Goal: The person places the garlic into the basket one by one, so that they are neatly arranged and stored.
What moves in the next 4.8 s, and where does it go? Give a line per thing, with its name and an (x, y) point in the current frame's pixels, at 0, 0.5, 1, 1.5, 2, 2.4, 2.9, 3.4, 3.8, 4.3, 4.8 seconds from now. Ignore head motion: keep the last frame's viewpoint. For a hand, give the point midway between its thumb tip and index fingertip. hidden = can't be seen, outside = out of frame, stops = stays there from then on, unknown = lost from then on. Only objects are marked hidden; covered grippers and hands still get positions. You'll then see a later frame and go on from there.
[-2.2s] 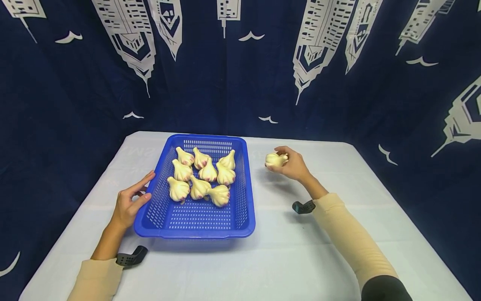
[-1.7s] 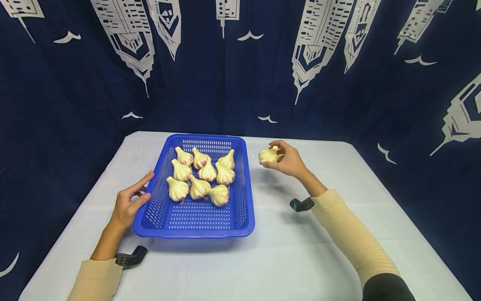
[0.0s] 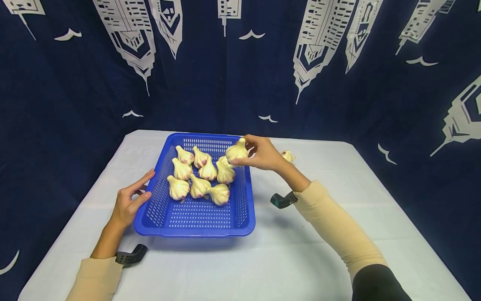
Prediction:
white garlic bulb: (237, 152) (225, 159) (214, 165) (199, 166) (181, 182) (176, 194) (172, 206) stops
right hand: (241, 154) (229, 161) (219, 168) (204, 171) (188, 187) (184, 197) (182, 208) (182, 207) (176, 201) (175, 200) (180, 193)

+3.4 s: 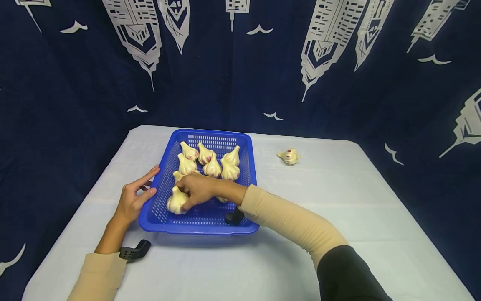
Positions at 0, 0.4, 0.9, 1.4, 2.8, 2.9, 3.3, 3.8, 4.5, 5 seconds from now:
right hand: (187, 205) (182, 198) (180, 197) (185, 190) (248, 145) (252, 144) (267, 142) (286, 144) (294, 150) (293, 154)

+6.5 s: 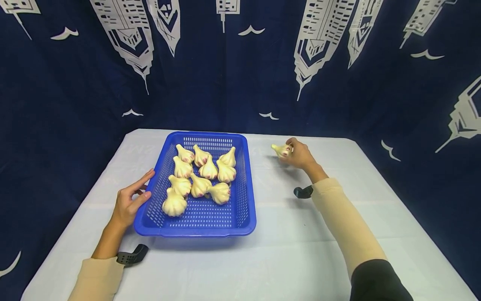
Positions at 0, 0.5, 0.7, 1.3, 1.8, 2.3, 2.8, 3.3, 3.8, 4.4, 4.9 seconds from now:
white garlic bulb: (284, 151) (281, 150) (280, 149) (273, 145) (264, 146) (254, 149) (246, 152) (236, 158) (225, 166) (208, 183) (193, 191)
right hand: (289, 151) (285, 150) (283, 150) (277, 146) (268, 146) (257, 148) (248, 152) (238, 157) (227, 166) (210, 184) (196, 193)

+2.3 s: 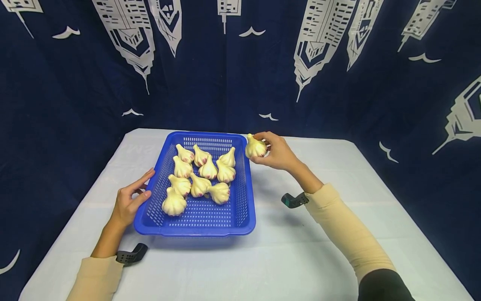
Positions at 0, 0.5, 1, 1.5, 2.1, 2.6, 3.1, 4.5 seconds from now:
white garlic bulb: (255, 149) (247, 152) (237, 157) (226, 165) (208, 182) (193, 191) (192, 199) (196, 206)
right hand: (257, 148) (248, 152) (238, 157) (228, 166) (211, 184) (196, 192) (197, 201) (204, 187)

